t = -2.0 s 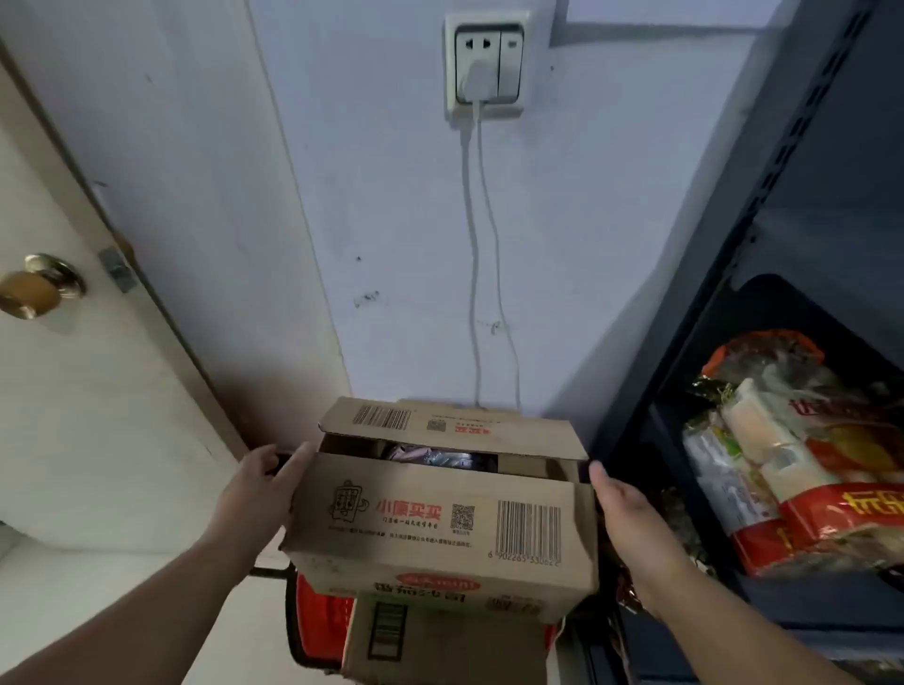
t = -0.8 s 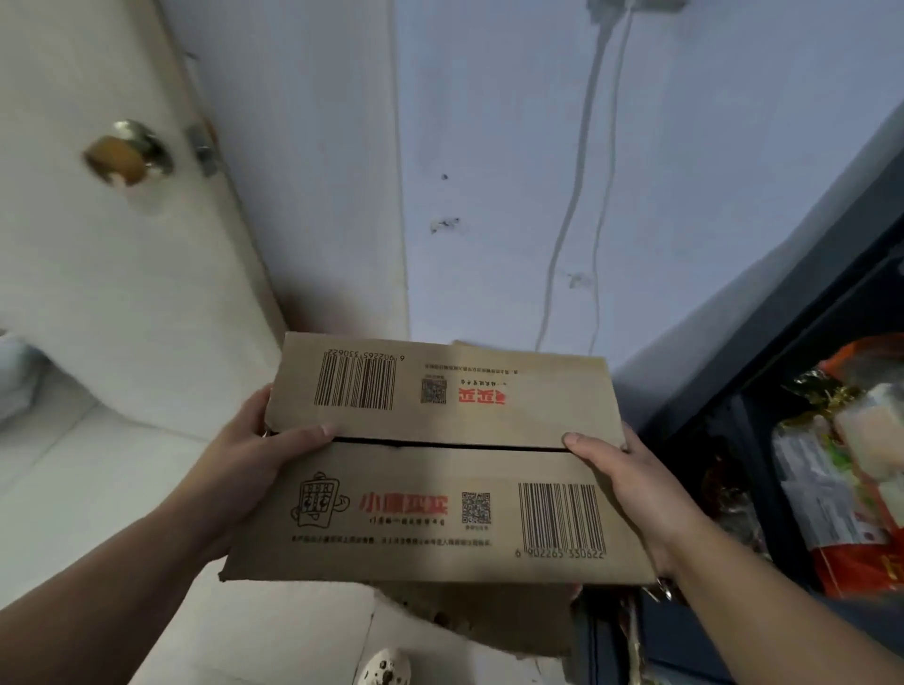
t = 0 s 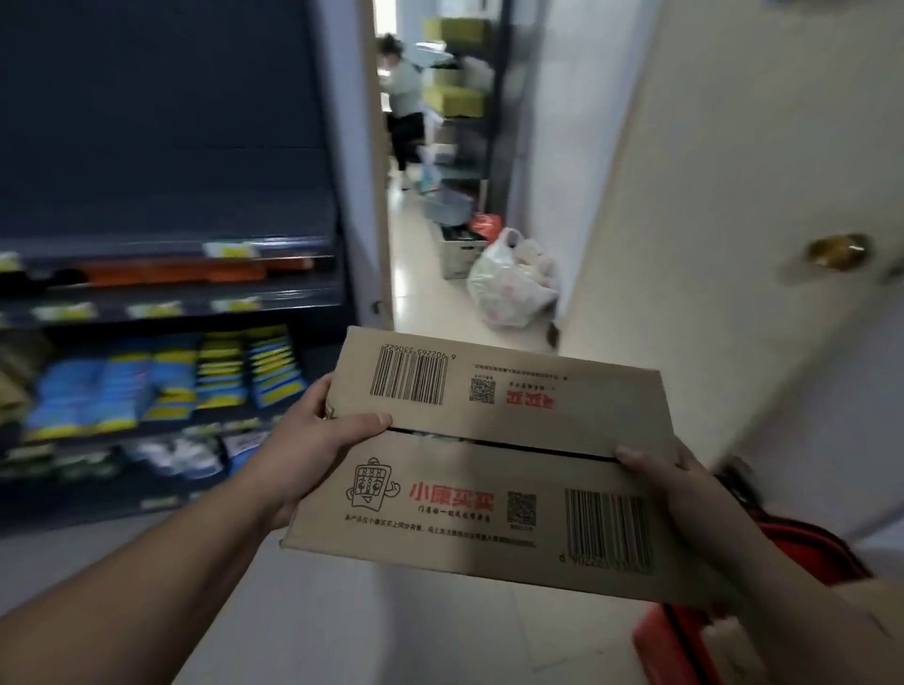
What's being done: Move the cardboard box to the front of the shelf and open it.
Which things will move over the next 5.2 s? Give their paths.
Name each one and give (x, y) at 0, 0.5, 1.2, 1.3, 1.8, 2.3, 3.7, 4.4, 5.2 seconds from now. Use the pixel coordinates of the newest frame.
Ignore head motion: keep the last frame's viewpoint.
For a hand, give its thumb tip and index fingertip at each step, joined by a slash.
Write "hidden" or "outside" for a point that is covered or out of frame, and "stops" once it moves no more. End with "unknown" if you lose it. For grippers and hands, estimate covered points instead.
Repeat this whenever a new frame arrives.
brown cardboard box: (501, 459) outside outside outside outside outside outside outside outside
left hand: (384, 422)/(374, 385) outside outside outside outside outside outside outside outside
right hand: (619, 448)/(623, 436) outside/(15, 429) outside outside outside outside outside outside outside

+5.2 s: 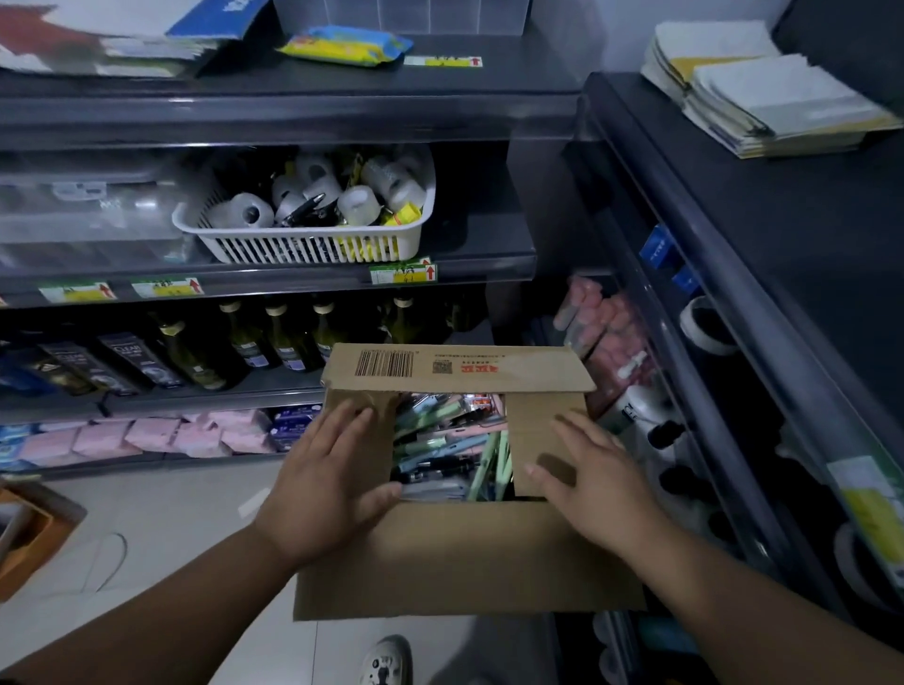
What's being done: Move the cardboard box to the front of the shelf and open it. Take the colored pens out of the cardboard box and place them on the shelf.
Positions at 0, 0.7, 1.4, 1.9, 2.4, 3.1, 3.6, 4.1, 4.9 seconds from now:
brown cardboard box: (460, 466) (455, 456) (464, 444) (460, 449) (458, 443) (438, 441) stops
left hand: (406, 485)/(368, 402) (409, 414)/(380, 328) (426, 444)/(407, 434) (379, 526)/(339, 413) (382, 525)/(341, 426) (412, 428)/(397, 385) (421, 427)/(417, 397) (441, 425)/(428, 414) (453, 399)/(445, 376)
right hand: (528, 463)/(549, 414) (483, 421)/(529, 330) (540, 436)/(528, 408) (544, 523)/(591, 420) (538, 524)/(585, 424) (505, 459)/(532, 419) (514, 457)/(540, 424) (515, 405)/(516, 407) (511, 371)/(509, 372)

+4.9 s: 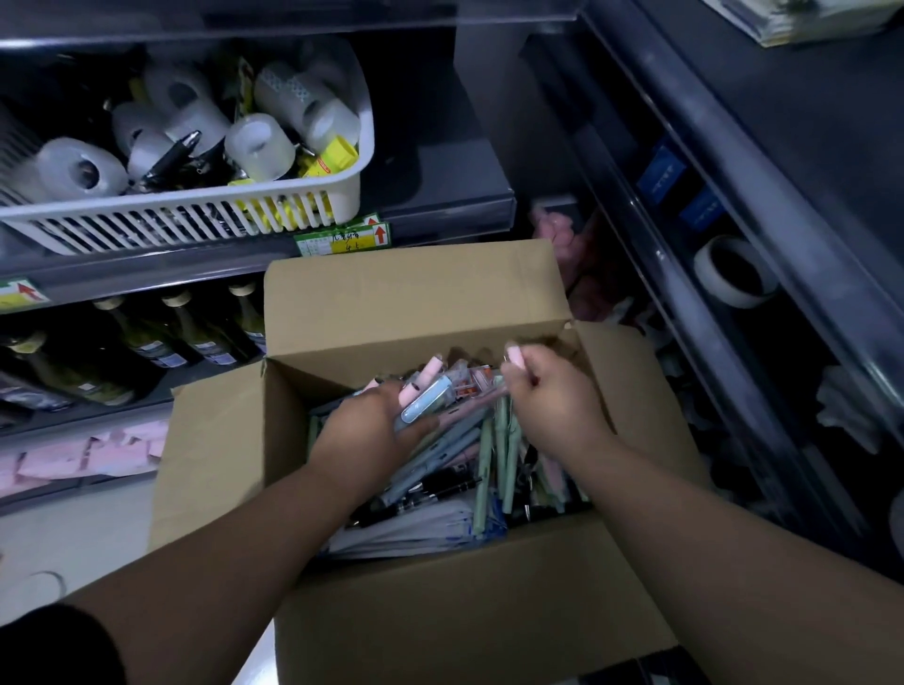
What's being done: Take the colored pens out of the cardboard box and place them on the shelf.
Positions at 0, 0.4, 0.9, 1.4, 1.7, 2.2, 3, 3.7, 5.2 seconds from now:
bunch of pink, blue and green pens: (403, 421) (392, 445) (405, 433) (599, 560) outside hidden hidden hidden hidden
pair of green and pink pens: (534, 417) (517, 448) (541, 420) (717, 581) outside hidden hidden hidden hidden
left hand: (438, 407)/(422, 374) (423, 447)/(394, 413) (442, 415)/(411, 413) (646, 511)/(610, 502) outside unknown
right hand: (507, 362)/(502, 360) (501, 451)/(523, 408) (525, 395)/(523, 404) (711, 528)/(690, 521) outside unknown

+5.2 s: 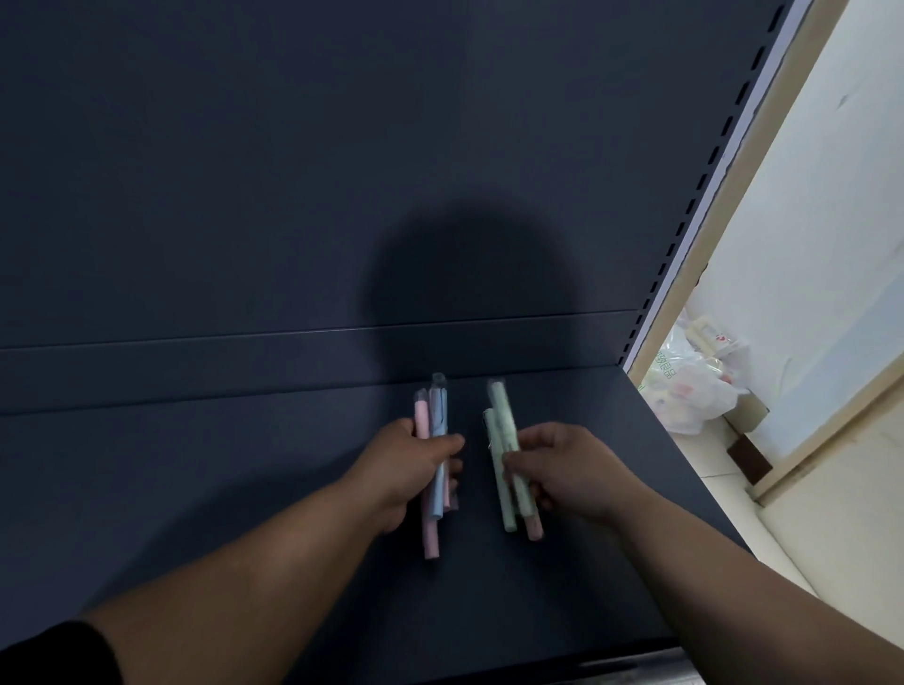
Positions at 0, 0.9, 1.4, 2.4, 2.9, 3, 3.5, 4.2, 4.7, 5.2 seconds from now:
bunch of pink, blue and green pens: (435, 466) (484, 478) (499, 484) (502, 485) (497, 490) (487, 498) (372, 635) hidden hidden hidden
pair of green and pink pens: (514, 473) (530, 475) (529, 475) (530, 464) (525, 479) (524, 480) hidden hidden hidden hidden
left hand: (461, 435)/(450, 432) (464, 450)/(457, 437) (508, 578)/(468, 440) (517, 561)/(479, 446) (505, 545)/(468, 434) (476, 539)/(437, 442) outside unknown
right hand: (503, 455)/(503, 449) (531, 469)/(532, 439) (493, 467)/(500, 400) (515, 462)/(522, 415) (513, 476)/(510, 440) (515, 474)/(515, 437) outside outside outside unknown

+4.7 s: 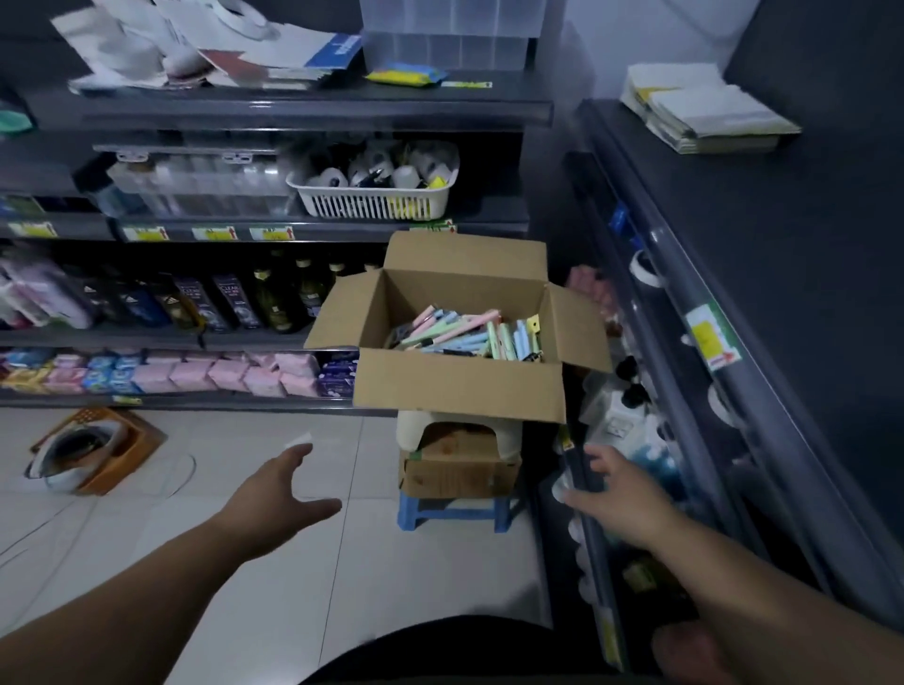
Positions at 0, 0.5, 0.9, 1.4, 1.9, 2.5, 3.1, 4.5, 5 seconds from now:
bunch of pink and green pens: hidden hidden (434, 328) (434, 328) (439, 326) (432, 339) (438, 328) (543, 416) outside
bunch of mostly green pens: hidden hidden (498, 331) (498, 331) (500, 333) (495, 336) (503, 319) (649, 659) hidden
left hand: (338, 503)/(308, 439) (381, 306)/(369, 271) (436, 322)/(426, 294) (439, 338)/(421, 324) (453, 322)/(436, 325) (443, 345)/(423, 327) (446, 332)/(432, 330) (568, 432)/(558, 426) outside
right hand: (558, 492)/(582, 446) (499, 324)/(526, 306) (484, 325)/(505, 311) (483, 349)/(513, 322) (485, 354)/(506, 333) (481, 357)/(493, 352) (495, 337)/(495, 338) (643, 619)/(653, 635) unknown

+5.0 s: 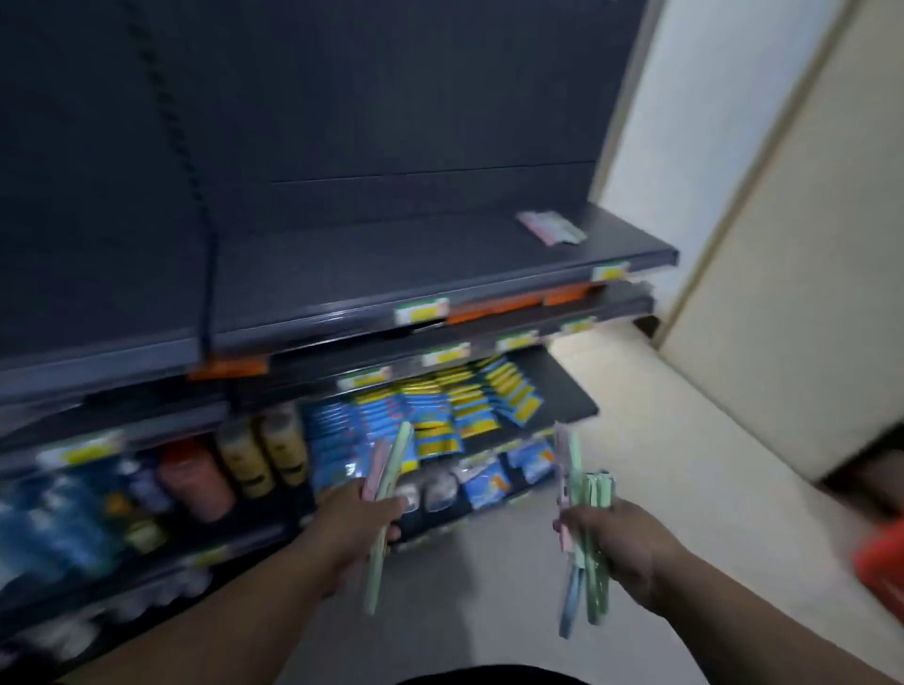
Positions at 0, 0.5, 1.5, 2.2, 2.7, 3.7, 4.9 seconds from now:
bunch of pink and green pens: (384, 506) (547, 392) (523, 233) (522, 234) (523, 240) (531, 217) (528, 214)
bunch of mostly green pens: (582, 530) (680, 442) (607, 210) (602, 222) (602, 227) (603, 232) (586, 225)
left hand: (405, 504)/(396, 504) (568, 389)/(558, 392) (532, 221)/(530, 221) (524, 212)/(517, 219) (541, 228)/(505, 215) (565, 243)/(549, 204) (577, 223)/(564, 208)
right hand: (563, 526)/(559, 526) (661, 432)/(655, 430) (589, 208)/(599, 208) (586, 214)/(592, 218) (578, 219)/(586, 224) (577, 220)/(583, 226) (588, 217)/(582, 210)

